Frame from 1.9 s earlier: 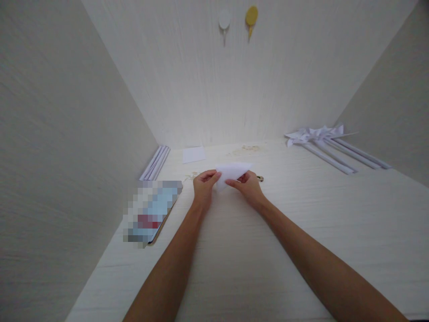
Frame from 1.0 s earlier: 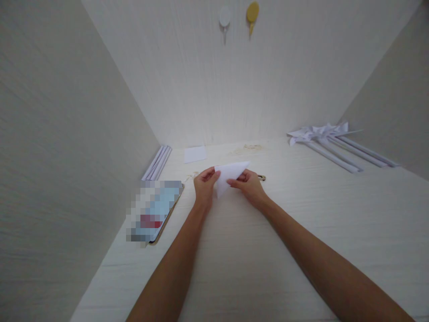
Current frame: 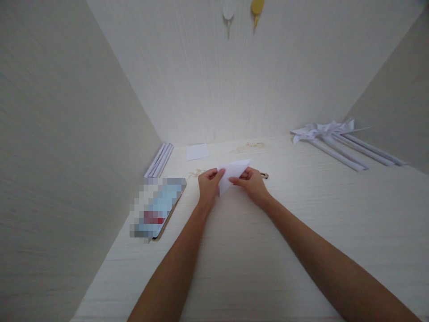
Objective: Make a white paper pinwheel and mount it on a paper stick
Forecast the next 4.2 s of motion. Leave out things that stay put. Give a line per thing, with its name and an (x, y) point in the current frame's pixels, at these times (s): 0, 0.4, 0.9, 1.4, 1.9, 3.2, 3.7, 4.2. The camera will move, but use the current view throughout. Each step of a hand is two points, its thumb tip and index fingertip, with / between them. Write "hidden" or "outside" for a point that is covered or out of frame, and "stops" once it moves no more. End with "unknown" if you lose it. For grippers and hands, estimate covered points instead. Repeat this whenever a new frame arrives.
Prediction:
right hand: (229, 180)/(231, 170) (230, 179)/(230, 170) (230, 179)/(231, 170) (230, 177)/(233, 173) (228, 179)/(235, 175) (245, 163)/(245, 163) (248, 161)/(246, 161) (249, 161)/(250, 162)

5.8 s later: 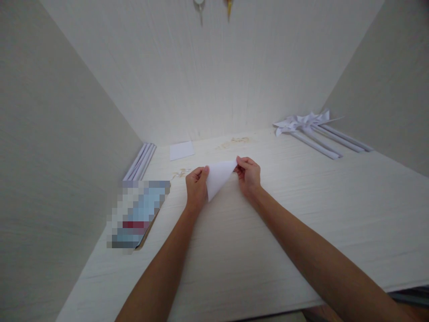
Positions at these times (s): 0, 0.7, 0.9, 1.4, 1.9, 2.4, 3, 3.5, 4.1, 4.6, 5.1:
white folded paper sheet: (218, 175) (209, 183) (208, 183) (215, 171) (217, 167) (210, 168) (207, 173) stops
left hand: (208, 167)/(211, 174) (210, 174)/(211, 181) (213, 176)/(212, 184) (201, 169)/(202, 171) (200, 164)/(202, 160) (191, 162)/(192, 161) (187, 165)/(189, 161) (187, 164)/(190, 161) (184, 163)/(189, 161) stops
right hand: (235, 156)/(239, 164) (228, 168)/(231, 165) (229, 168)/(227, 155) (235, 158)/(236, 161) (235, 156)/(238, 162) (228, 160)/(231, 163) (221, 166)/(224, 166) (222, 166)/(224, 166) (221, 167)/(224, 166) (224, 165)/(226, 163) (224, 165)/(226, 164)

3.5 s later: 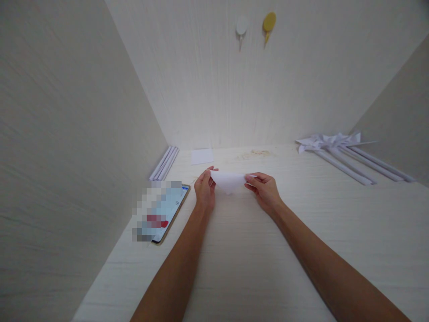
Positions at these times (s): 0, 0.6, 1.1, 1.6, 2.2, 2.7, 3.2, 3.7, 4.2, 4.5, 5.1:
white folded paper sheet: (229, 182) (228, 181) (230, 181) (230, 181) (231, 180) (232, 180) (231, 180) (230, 181) (232, 179) (233, 181) (238, 180)
left hand: (210, 170)/(213, 168) (208, 169)/(212, 168) (211, 168)/(212, 165) (211, 168)/(212, 166) (211, 168)/(213, 167) (212, 168)/(214, 167) (211, 168)/(213, 167) (210, 169)/(212, 171) (220, 169)/(222, 167) (221, 171)/(222, 170) (230, 173)/(230, 172)

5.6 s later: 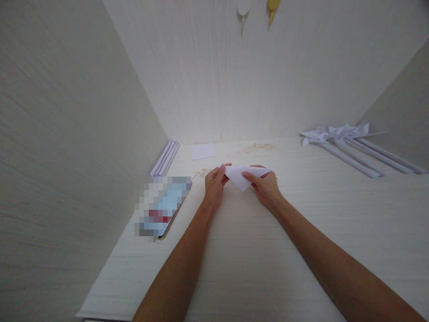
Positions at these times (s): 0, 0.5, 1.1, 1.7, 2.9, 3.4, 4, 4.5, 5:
right hand: (243, 173)/(248, 170) (244, 172)/(247, 167) (245, 170)/(251, 163) (243, 172)/(248, 164) (258, 161)/(250, 165) (259, 160)/(253, 164) (258, 160)/(251, 165) stops

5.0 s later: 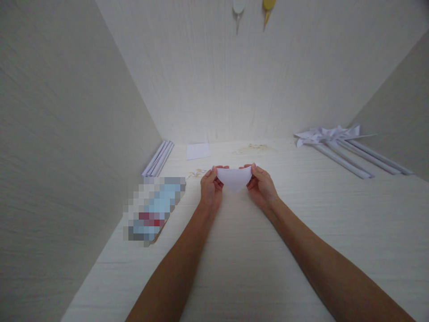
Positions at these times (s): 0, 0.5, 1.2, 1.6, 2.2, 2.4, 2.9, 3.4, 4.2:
left hand: (216, 165)/(220, 169) (230, 170)/(224, 168) (231, 170)/(226, 166) (216, 163)/(226, 165) (223, 166)/(223, 162) (236, 173)/(225, 163) (229, 170)/(225, 170) (224, 167)/(220, 165) (213, 164)/(217, 166)
right hand: (250, 161)/(246, 167) (248, 164)/(245, 167) (244, 168)/(246, 168) (251, 162)/(246, 168) (241, 170)/(245, 168) (240, 172)/(247, 168) (238, 173)/(244, 170) (246, 164)/(238, 168) (247, 163)/(240, 169)

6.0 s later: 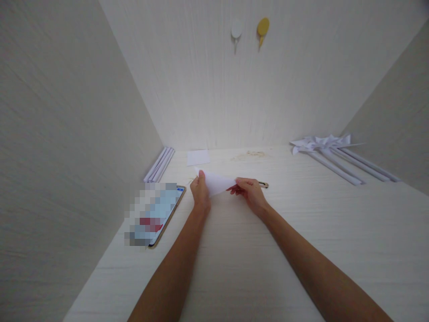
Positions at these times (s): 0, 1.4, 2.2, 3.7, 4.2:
white folded paper sheet: (215, 183) (217, 163) (218, 161) (215, 166) (214, 164)
small thread snips: (263, 184) (250, 182) (246, 178) (234, 188) (227, 195)
left hand: (203, 169)/(207, 180) (217, 172)/(214, 184) (216, 173)/(214, 182) (215, 172)/(216, 174) (213, 171)/(218, 175)
right hand: (235, 179)/(232, 188) (249, 182)/(248, 182) (249, 180)/(249, 182) (233, 177)/(225, 182) (223, 183)/(222, 192)

